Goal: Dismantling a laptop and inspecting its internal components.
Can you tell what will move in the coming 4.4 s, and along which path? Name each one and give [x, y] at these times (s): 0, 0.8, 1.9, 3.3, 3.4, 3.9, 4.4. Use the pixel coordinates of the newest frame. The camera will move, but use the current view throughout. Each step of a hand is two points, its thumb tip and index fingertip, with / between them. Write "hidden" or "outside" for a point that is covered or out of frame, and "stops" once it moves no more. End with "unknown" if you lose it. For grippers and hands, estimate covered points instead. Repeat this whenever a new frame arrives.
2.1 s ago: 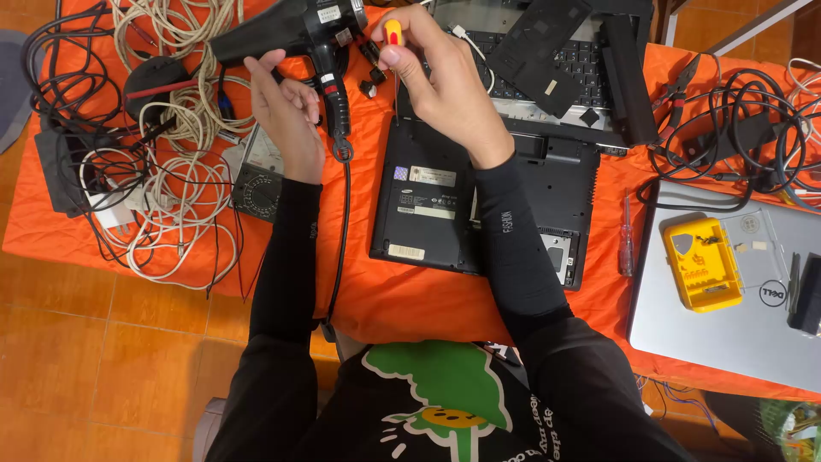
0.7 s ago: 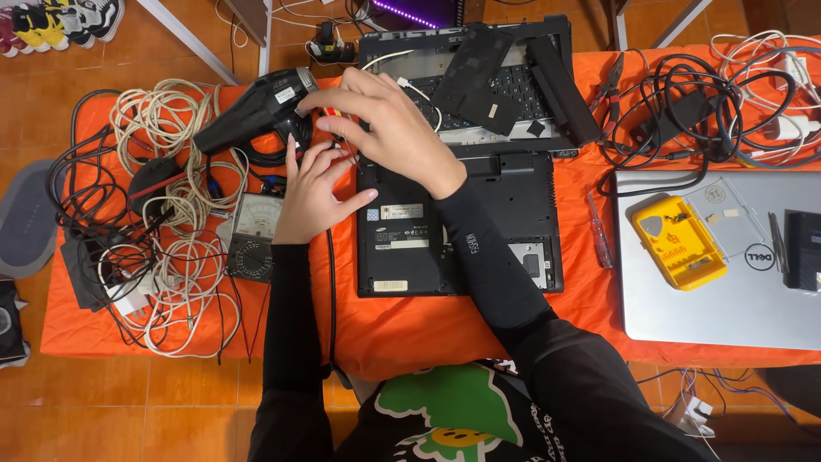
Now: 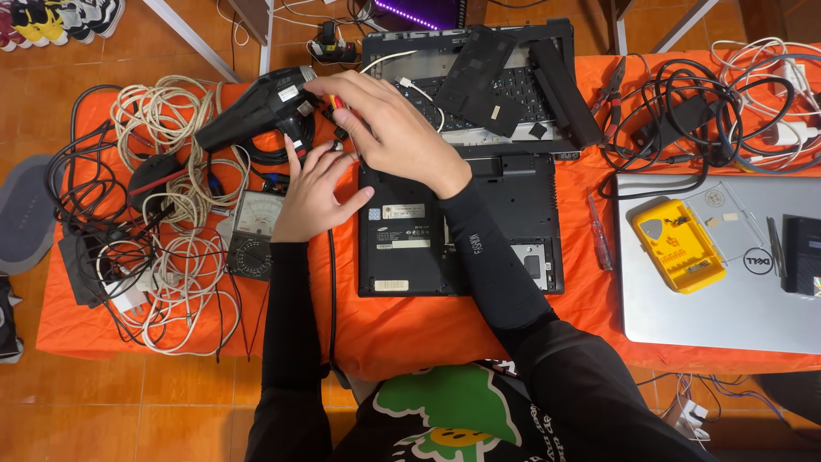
right hand: [339, 112]/[313, 88] [328, 123]/[311, 105] [330, 117]/[308, 94] [330, 119]/[310, 91] [329, 122]/[314, 91] [342, 121]/[320, 98] [338, 121]/[315, 102]

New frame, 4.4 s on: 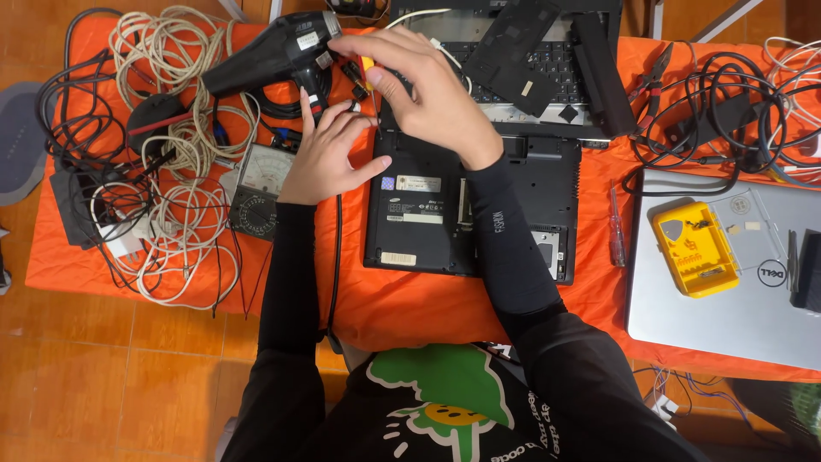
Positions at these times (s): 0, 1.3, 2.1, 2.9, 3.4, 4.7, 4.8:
right hand: [366, 73]/[342, 47] [365, 72]/[339, 46] [357, 76]/[336, 50] [350, 81]/[335, 59] [350, 79]/[336, 52] [363, 71]/[340, 40] [355, 71]/[334, 39]

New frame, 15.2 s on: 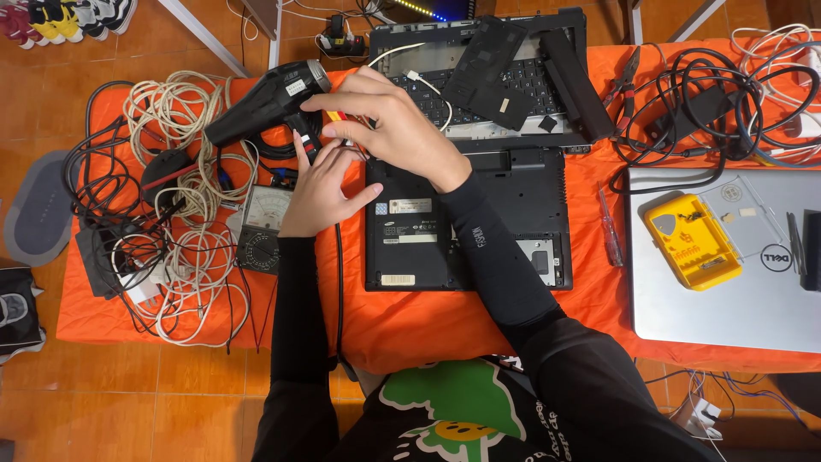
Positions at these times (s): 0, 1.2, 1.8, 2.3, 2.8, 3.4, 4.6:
right hand: [325, 134]/[309, 108] [328, 124]/[311, 103] [330, 118]/[304, 92] [327, 119]/[308, 99] [327, 117]/[305, 90] [324, 128]/[308, 104] [323, 121]/[302, 96]

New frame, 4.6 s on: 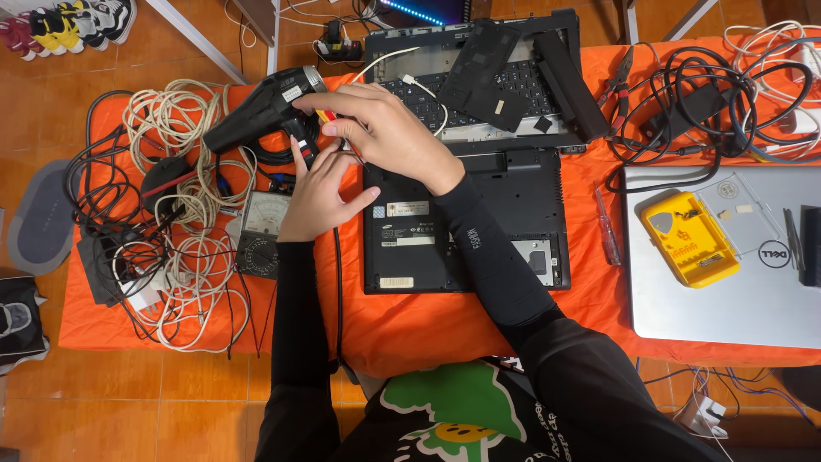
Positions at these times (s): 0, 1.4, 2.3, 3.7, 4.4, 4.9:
yellow and red screwdriver: [333, 126] [332, 132] [456, 87] outside outside [653, 270]
left hand: [378, 193]/[359, 163] [378, 191]/[359, 163] [385, 188]/[364, 156] [386, 200]/[365, 166] [392, 205]/[368, 173] [396, 204]/[370, 172]
right hand: [320, 126]/[299, 102] [317, 146]/[303, 115] [439, 91]/[445, 52] outside outside [605, 284]/[599, 276]

